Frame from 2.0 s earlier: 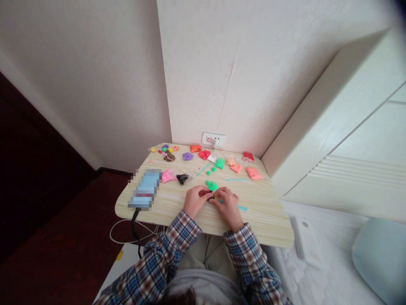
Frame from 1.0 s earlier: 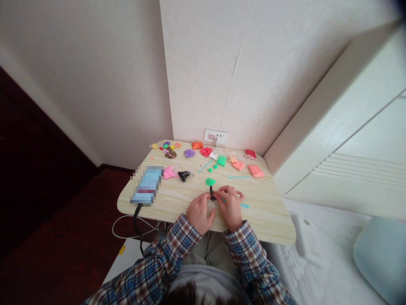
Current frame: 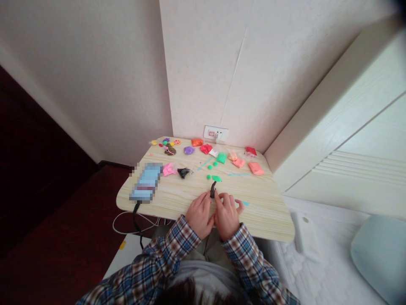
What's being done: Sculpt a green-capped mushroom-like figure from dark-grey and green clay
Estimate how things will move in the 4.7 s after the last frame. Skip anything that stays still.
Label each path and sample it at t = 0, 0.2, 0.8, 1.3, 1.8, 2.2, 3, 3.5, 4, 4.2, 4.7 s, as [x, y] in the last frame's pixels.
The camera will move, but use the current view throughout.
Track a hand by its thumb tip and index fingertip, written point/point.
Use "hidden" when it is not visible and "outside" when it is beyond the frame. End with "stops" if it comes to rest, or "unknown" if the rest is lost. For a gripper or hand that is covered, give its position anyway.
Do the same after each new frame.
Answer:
left hand: [213, 215]/[214, 196] [212, 216]/[212, 196] [212, 219]/[215, 204] [207, 207]/[210, 201] [213, 196]/[207, 186] [209, 197]/[206, 184] [209, 196]/[208, 184] [213, 216]/[210, 196] [215, 224]/[212, 205] [215, 220]/[210, 204] [205, 203]/[205, 195]

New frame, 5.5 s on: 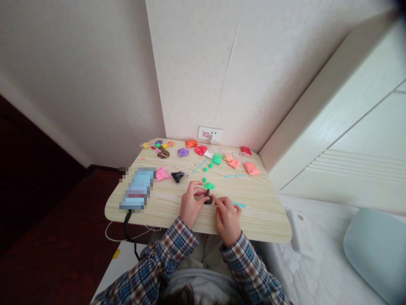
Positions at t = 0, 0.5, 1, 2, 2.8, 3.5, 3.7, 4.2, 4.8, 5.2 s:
left hand: [209, 198]/[203, 186] [209, 199]/[202, 182] [203, 207]/[200, 188] [205, 208]/[201, 191] [203, 199]/[202, 186] [204, 211]/[200, 190] [204, 210]/[200, 189] [206, 198]/[203, 185] [210, 194]/[210, 191] [212, 196]/[210, 193]
right hand: [220, 210]/[210, 196] [220, 205]/[210, 196] [216, 212]/[208, 197] [212, 199]/[209, 191] [216, 201]/[211, 192] [213, 214]/[218, 192] [215, 214]/[220, 192] [226, 203]/[224, 190] [214, 194]/[216, 183] [214, 196]/[211, 190]

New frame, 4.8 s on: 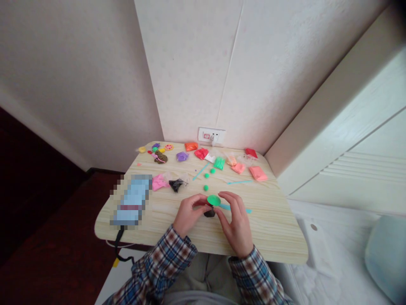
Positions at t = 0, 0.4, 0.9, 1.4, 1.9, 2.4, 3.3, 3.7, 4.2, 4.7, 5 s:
left hand: [212, 207]/[212, 203] [215, 210]/[212, 205] [206, 206]/[205, 202] [211, 215]/[212, 208] [209, 213]/[212, 207] [207, 226]/[210, 210] [207, 227]/[205, 200] [208, 243]/[211, 205] [216, 231]/[211, 203] stops
right hand: [217, 208]/[219, 195] [217, 210]/[214, 204] [217, 211]/[214, 206] [219, 214]/[220, 204] [222, 218]/[218, 207] [218, 224]/[212, 208] [215, 221]/[214, 202] [215, 228]/[213, 206] stops

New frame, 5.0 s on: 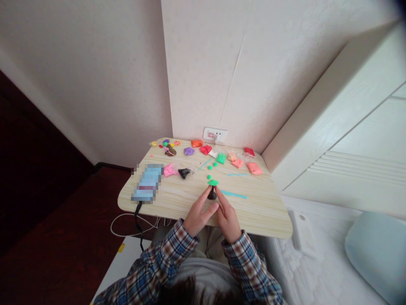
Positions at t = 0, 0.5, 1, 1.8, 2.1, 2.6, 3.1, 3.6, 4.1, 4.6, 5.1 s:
left hand: [217, 203]/[212, 186] [217, 207]/[213, 188] [216, 207]/[209, 186] [217, 208]/[210, 185] [217, 207]/[210, 184] [216, 205]/[209, 183] [215, 205]/[208, 183] [215, 206]/[208, 184] [216, 207]/[207, 184] [214, 208]/[205, 185] [213, 202]/[204, 181]
right hand: [217, 205]/[215, 187] [217, 208]/[215, 189] [218, 209]/[220, 188] [220, 206]/[222, 187] [219, 206]/[221, 187] [222, 204]/[224, 186] [221, 204]/[223, 187] [220, 206]/[221, 189] [220, 207]/[220, 190] [220, 207]/[220, 190] [224, 206]/[225, 189]

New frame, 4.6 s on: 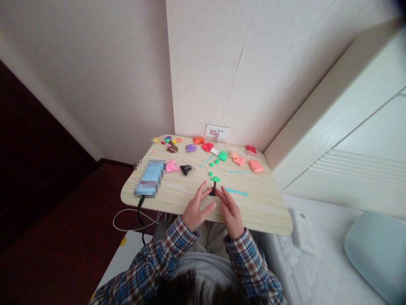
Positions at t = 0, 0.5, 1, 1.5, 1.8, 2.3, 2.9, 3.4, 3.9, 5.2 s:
plastic bag of dark-grey clay: [186, 169] [186, 169] [186, 169] [186, 169] [186, 169] [186, 169] [188, 170] [190, 171] [203, 176] [206, 168]
light-blue plastic sculpting knife: [235, 191] [235, 191] [235, 191] [235, 191] [235, 191] [235, 191] [233, 195] [238, 193] [223, 179] [220, 173]
left hand: [215, 204]/[206, 181] [214, 198]/[205, 178] [217, 189]/[216, 185] [217, 191]/[217, 185] [217, 191]/[217, 186] [216, 193]/[217, 186] [189, 173]/[190, 169] [192, 170]/[195, 166] [206, 178]/[207, 172] [208, 169]/[206, 169]
right hand: [221, 203]/[221, 187] [225, 202]/[226, 186] [234, 202]/[233, 190] [233, 200]/[230, 190] [229, 201]/[221, 191] [231, 200]/[224, 192] [237, 196]/[234, 189] [241, 191]/[241, 193] [211, 179]/[214, 178] [216, 172]/[213, 168]

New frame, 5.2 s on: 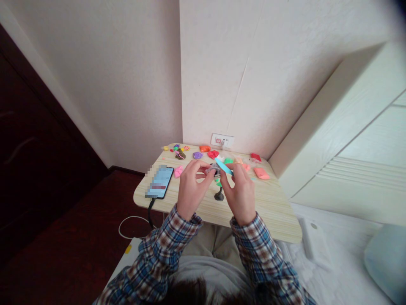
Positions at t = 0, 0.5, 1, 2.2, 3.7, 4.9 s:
plastic bag of dark-grey clay: [214, 170] [216, 172] [212, 175] [203, 181] [205, 174] [199, 174]
light-blue plastic sculpting knife: [226, 169] [235, 169] [232, 171] [215, 180] [212, 182] [232, 168]
left hand: [215, 171]/[214, 170] [213, 174]/[216, 164] [214, 183]/[213, 168] [207, 188]/[205, 176] [210, 172]/[206, 174] [201, 170]/[201, 169]
right hand: [223, 174]/[220, 170] [225, 169]/[223, 172] [237, 173]/[228, 177] [223, 181]/[223, 190] [211, 183]/[214, 194] [218, 171]/[222, 177]

